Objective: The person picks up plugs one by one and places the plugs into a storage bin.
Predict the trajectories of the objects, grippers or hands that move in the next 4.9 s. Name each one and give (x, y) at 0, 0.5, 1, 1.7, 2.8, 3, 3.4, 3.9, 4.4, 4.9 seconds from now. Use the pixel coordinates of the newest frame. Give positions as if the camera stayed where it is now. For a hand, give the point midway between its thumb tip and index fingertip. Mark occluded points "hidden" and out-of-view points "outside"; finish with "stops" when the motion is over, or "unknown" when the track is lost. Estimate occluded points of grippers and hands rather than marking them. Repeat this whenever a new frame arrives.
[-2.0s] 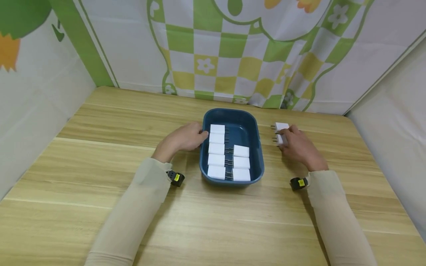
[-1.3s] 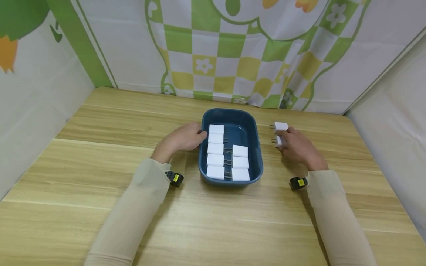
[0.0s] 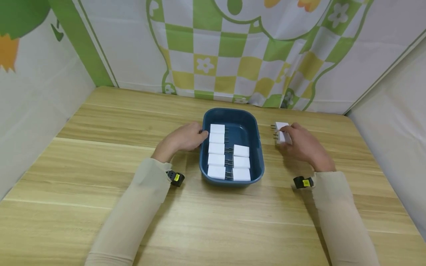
white plug adapter: (283, 137) (285, 133) (282, 133) (273, 130) (248, 125) (245, 126) (240, 127) (238, 130) stops
right hand: (274, 137) (273, 134) (270, 133) (262, 132) (239, 127) (235, 127) (230, 129) (229, 132) stops

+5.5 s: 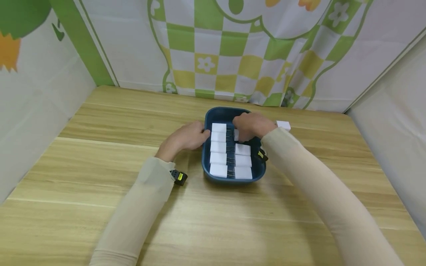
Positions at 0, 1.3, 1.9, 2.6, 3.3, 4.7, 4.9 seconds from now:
right hand: (232, 134) (234, 135) (235, 135) (235, 135) (233, 129) (254, 118) (257, 118)

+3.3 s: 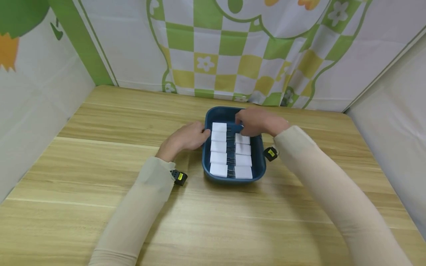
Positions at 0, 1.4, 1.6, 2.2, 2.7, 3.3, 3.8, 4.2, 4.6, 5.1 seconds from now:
white plug adapter: (283, 126) (283, 126) (283, 126) (279, 124) (279, 125) (279, 126) (278, 126) (278, 127) (280, 125) (277, 120)
right hand: (233, 128) (253, 117) (257, 118) (267, 124) (270, 125) (270, 125) (270, 126) (270, 126) (271, 125) (268, 120)

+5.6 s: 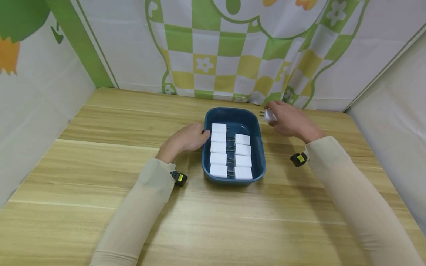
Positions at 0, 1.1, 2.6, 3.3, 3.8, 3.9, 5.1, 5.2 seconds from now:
white plug adapter: (270, 115) (243, 120) (239, 128) (238, 126) (236, 128) stops
right hand: (260, 117) (235, 120) (232, 127) (232, 125) (229, 126) stops

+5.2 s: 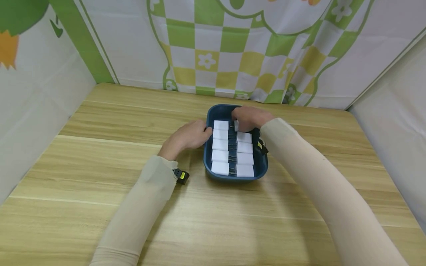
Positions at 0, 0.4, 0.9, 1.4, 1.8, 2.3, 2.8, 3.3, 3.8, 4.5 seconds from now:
right hand: (230, 124) (230, 125) (229, 126) (229, 126) (230, 126) (232, 127) (234, 127) (240, 130) (246, 133) (253, 133)

